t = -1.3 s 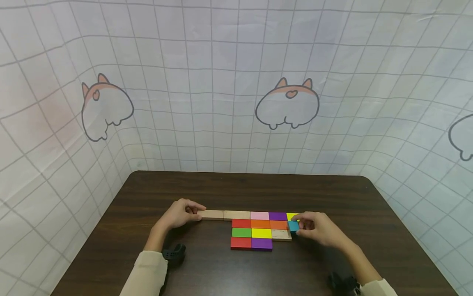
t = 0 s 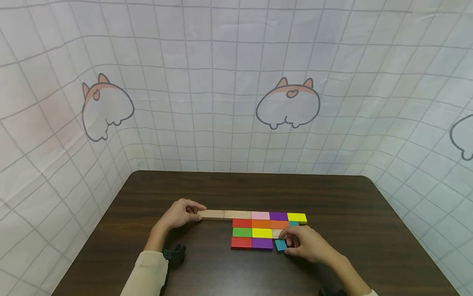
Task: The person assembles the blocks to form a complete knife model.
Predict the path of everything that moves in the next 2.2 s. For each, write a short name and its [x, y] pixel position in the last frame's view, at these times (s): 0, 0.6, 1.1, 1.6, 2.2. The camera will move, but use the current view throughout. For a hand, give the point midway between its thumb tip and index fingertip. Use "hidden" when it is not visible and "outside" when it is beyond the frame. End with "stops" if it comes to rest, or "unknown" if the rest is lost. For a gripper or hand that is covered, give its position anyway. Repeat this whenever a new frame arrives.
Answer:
right hand: [280, 242] [279, 241] [278, 241] [279, 240] [293, 222]

